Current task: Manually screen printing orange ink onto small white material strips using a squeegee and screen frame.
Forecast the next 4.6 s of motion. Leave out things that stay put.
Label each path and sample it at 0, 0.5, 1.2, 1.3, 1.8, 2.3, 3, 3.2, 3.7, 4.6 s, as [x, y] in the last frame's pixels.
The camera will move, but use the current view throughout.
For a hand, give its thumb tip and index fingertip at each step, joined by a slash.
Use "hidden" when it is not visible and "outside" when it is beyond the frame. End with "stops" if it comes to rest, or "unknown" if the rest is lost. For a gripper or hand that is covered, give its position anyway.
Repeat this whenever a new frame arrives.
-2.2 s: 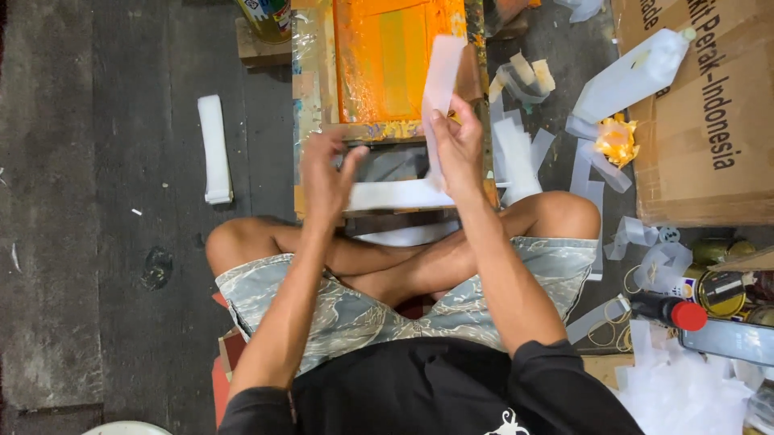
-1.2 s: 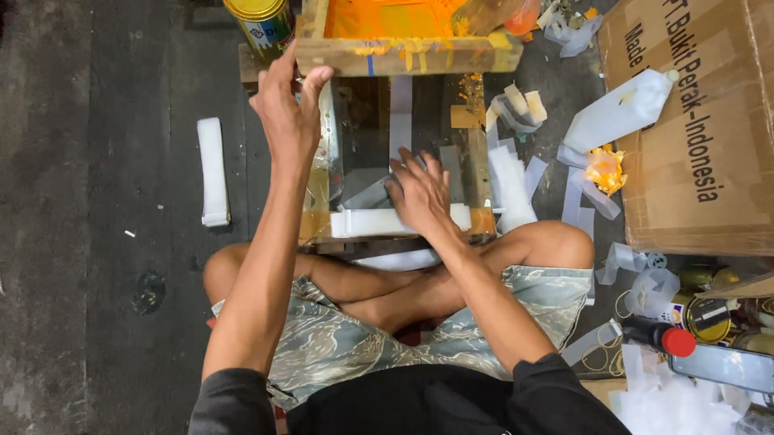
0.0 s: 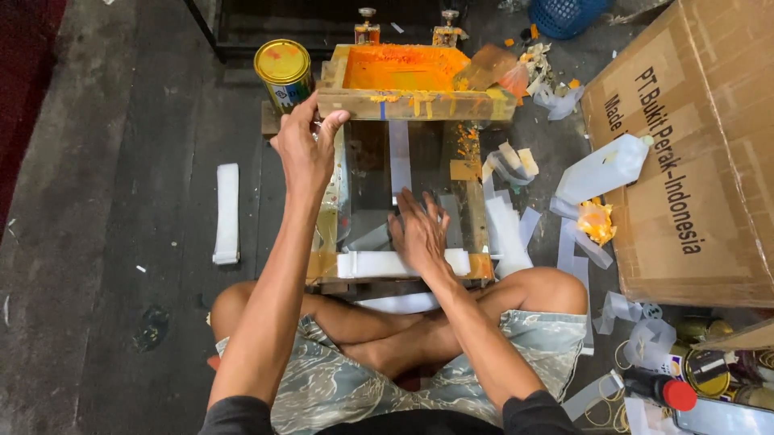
wooden screen frame with orange ink: [409, 76] [410, 88] [405, 133] stops
small wooden squeegee: [485, 68] [483, 86] [460, 167] [460, 167] [436, 132] [403, 135] [410, 178] [413, 121] [409, 167] [411, 124]
left hand: [347, 110]/[319, 87] [345, 132]/[322, 111] [360, 210]/[332, 189] [362, 181]/[332, 178] [356, 153]/[337, 148] [354, 152]/[336, 148] [353, 155]/[335, 153] stops
right hand: [392, 217]/[398, 198] [403, 226]/[403, 209] [435, 219]/[437, 201] [465, 199]/[478, 181] [429, 138]/[436, 141] [404, 146]/[401, 131] [411, 186]/[414, 175] [411, 132]/[415, 116] [413, 176]/[411, 163] [414, 133]/[410, 118]

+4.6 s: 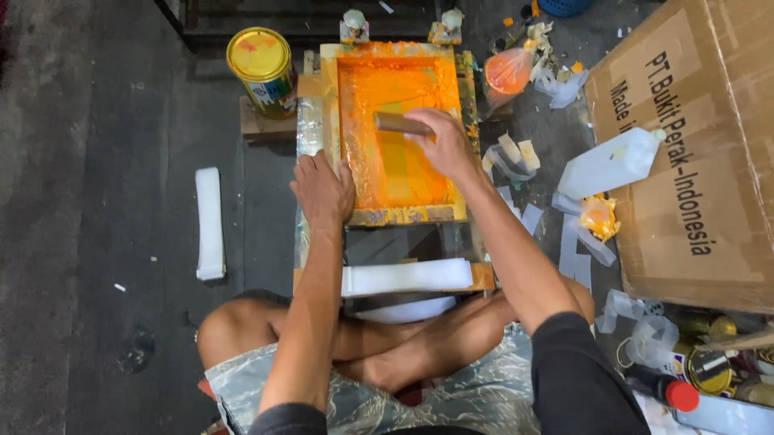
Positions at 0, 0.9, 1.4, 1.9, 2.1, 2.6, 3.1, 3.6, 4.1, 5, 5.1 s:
small wooden squeegee: [404, 124] [407, 205] [399, 118] [402, 188] [407, 202] [404, 142] [399, 160] [405, 204] [399, 119] [405, 207] [404, 205]
right hand: [407, 133]/[403, 117] [411, 208]/[404, 197] [401, 125]/[394, 111] [406, 192]/[399, 180] [409, 206]/[404, 194] [408, 150]/[402, 137] [405, 168]/[398, 154] [409, 209]/[403, 197] [399, 129]/[395, 112] [410, 213]/[401, 200] [408, 213]/[398, 200]

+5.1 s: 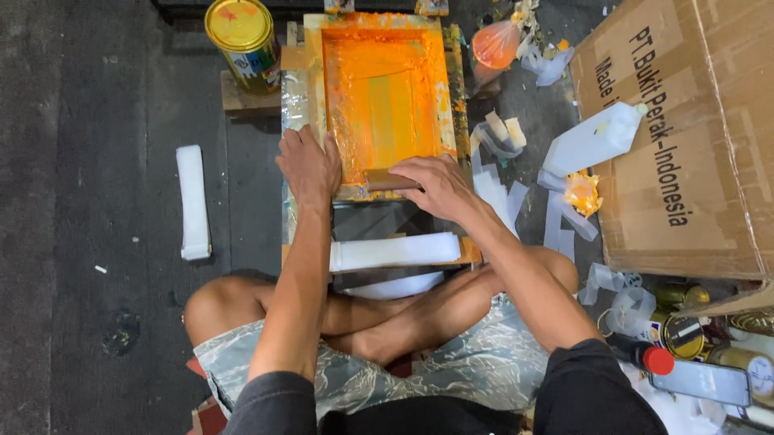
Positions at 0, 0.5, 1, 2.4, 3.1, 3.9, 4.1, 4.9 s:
small wooden squeegee: [394, 180] [385, 98] [394, 179] [396, 179] [387, 95] [390, 180] [390, 180] [385, 135]
right hand: [399, 188]/[388, 175] [385, 107]/[377, 93] [398, 187]/[389, 173] [399, 187]/[391, 172] [386, 103]/[379, 89] [390, 188]/[384, 175] [390, 190]/[383, 175] [384, 140]/[374, 130]

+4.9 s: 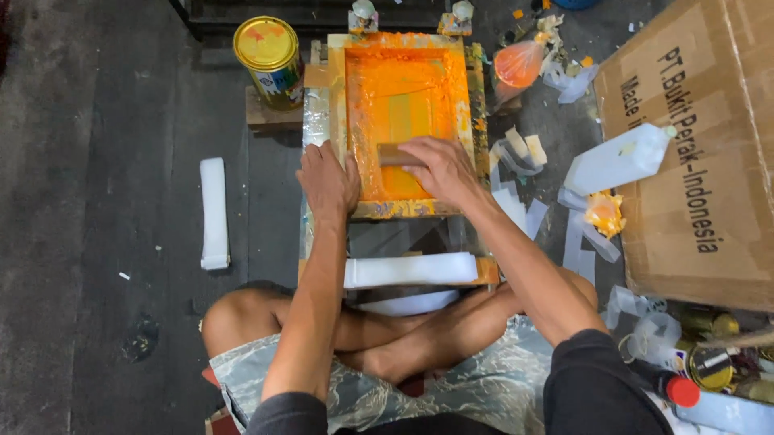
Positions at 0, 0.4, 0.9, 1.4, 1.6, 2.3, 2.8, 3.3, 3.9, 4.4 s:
small wooden squeegee: [406, 155] [412, 198] [409, 124] [405, 149] [408, 185] [413, 149] [405, 136] [411, 198] [409, 122] [410, 177]
right hand: [405, 159]/[395, 150] [411, 205]/[403, 192] [409, 128]/[396, 118] [404, 154]/[394, 143] [407, 193]/[400, 180] [416, 161]/[408, 147] [403, 144]/[394, 132] [410, 207]/[403, 194] [411, 129]/[402, 115] [409, 187]/[404, 169]

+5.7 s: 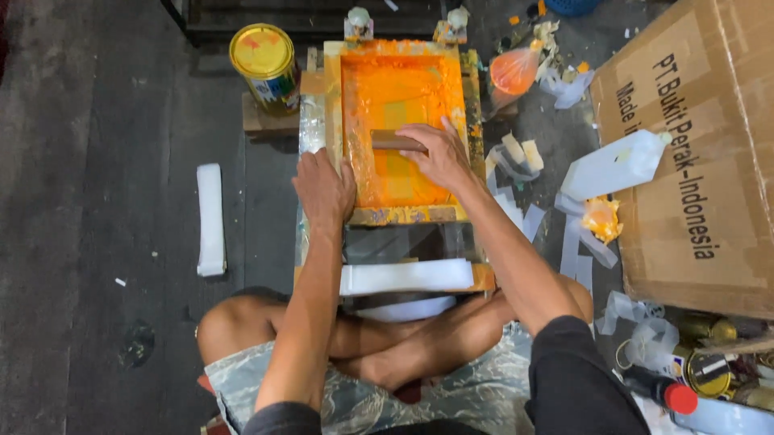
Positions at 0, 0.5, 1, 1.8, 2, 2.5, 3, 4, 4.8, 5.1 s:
small wooden squeegee: [400, 141] [406, 204] [407, 154] [408, 197] [409, 203] [409, 149] [399, 154] [412, 148] [404, 195] [404, 204]
right hand: [401, 148]/[398, 135] [412, 213]/[404, 198] [410, 162]/[404, 146] [416, 204]/[404, 190] [414, 211]/[406, 198] [413, 158]/[406, 140] [404, 160]/[394, 146] [415, 156]/[407, 140] [409, 205]/[401, 188] [410, 210]/[403, 194]

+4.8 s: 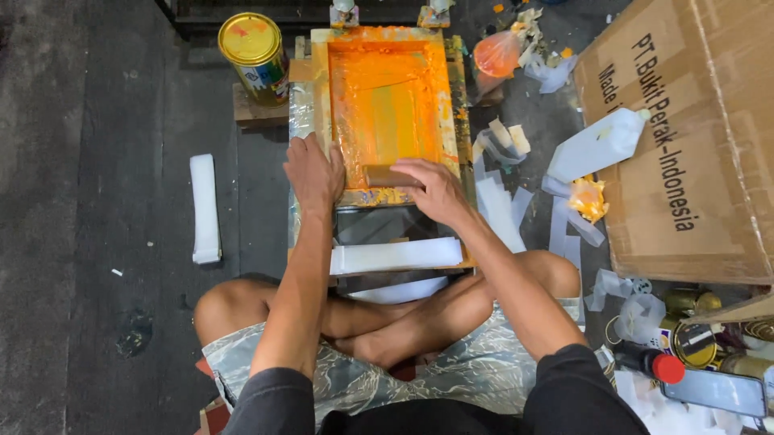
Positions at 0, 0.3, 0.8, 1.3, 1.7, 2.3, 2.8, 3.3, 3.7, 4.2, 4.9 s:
small wooden squeegee: [394, 176] [395, 185] [397, 120] [390, 142] [397, 185] [398, 124] [386, 133] [397, 185] [399, 134] [386, 121] [398, 184]
right hand: [399, 186]/[391, 170] [400, 191]/[393, 176] [399, 126]/[393, 112] [394, 147]/[387, 135] [403, 190]/[394, 177] [400, 134]/[396, 117] [389, 140]/[385, 127] [402, 192]/[396, 178] [402, 142]/[396, 126] [386, 128]/[385, 115] [398, 193]/[394, 178]

